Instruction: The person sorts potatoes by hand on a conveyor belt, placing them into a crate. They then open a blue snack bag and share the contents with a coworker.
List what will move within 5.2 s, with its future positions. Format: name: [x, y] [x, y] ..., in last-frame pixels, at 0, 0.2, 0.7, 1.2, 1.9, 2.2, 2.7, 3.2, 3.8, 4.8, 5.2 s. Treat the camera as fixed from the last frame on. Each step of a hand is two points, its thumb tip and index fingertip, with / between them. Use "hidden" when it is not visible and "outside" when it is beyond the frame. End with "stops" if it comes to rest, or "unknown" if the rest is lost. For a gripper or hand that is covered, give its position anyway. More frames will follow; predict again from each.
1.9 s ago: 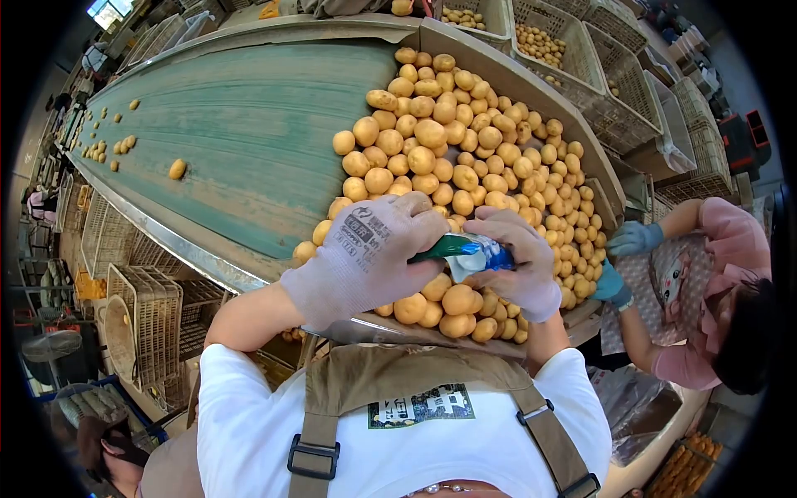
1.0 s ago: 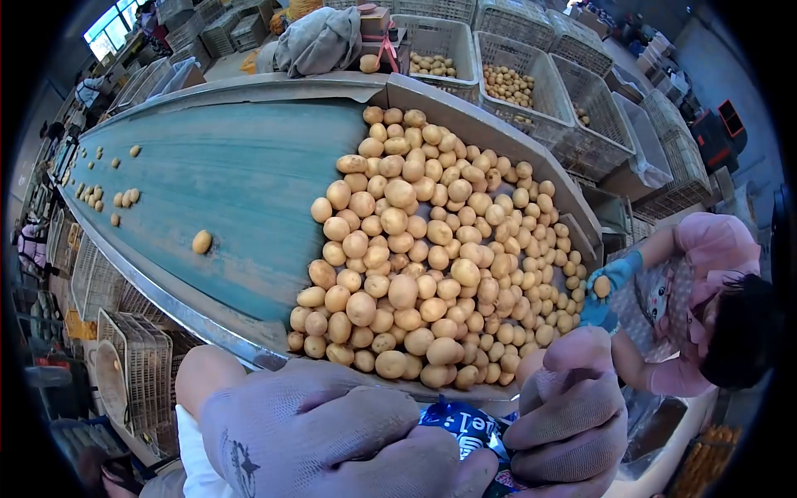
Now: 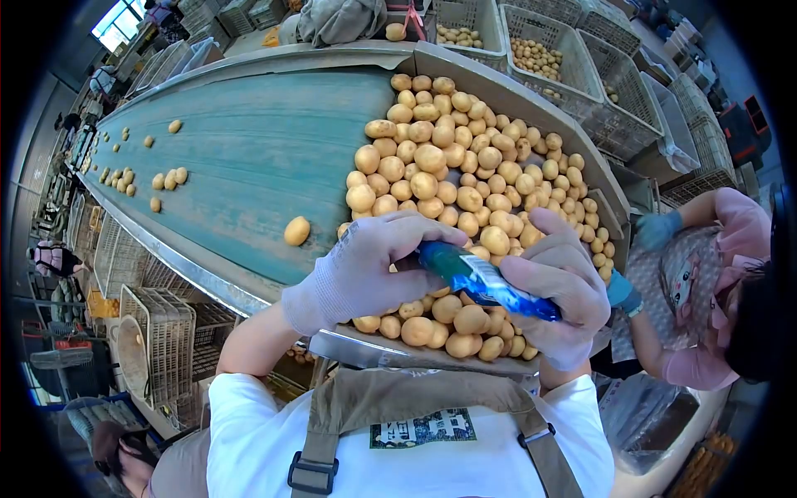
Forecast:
blue snack bag: [486, 279] [477, 267] [594, 315] [679, 351] [732, 354] [733, 350] [728, 347] [739, 354] [610, 388] outside outside
left hand: [425, 277]/[457, 240] [420, 271]/[436, 253] [573, 331]/[590, 291] [686, 350]/[680, 335] [743, 346]/[739, 336] [745, 341]/[744, 330] [749, 339]/[748, 333] [751, 354]/[748, 332] [586, 398]/[617, 347] outside outside
right hand: [500, 311]/[507, 262] [469, 308]/[490, 233] [585, 330]/[594, 301] [679, 349]/[674, 343] [737, 350]/[738, 341] [739, 349]/[740, 342] [729, 340]/[727, 340] [742, 352]/[743, 345] [604, 403]/[630, 369] outside outside

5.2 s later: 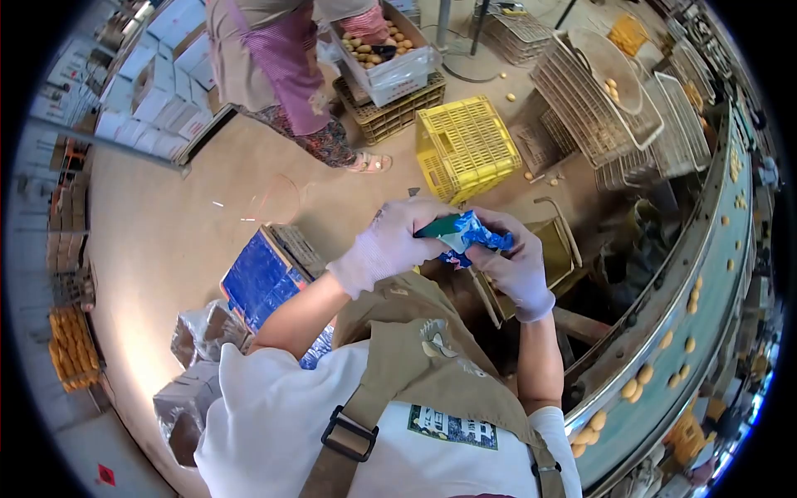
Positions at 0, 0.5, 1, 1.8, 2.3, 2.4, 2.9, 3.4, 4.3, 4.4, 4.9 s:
blue snack bag: [463, 235] [391, 120] outside outside outside outside outside outside outside outside outside
left hand: [441, 248]/[457, 216] [378, 132]/[382, 125] outside outside outside outside outside outside outside outside outside
right hand: [468, 253]/[471, 209] [393, 130]/[395, 107] outside outside outside outside outside outside outside outside outside

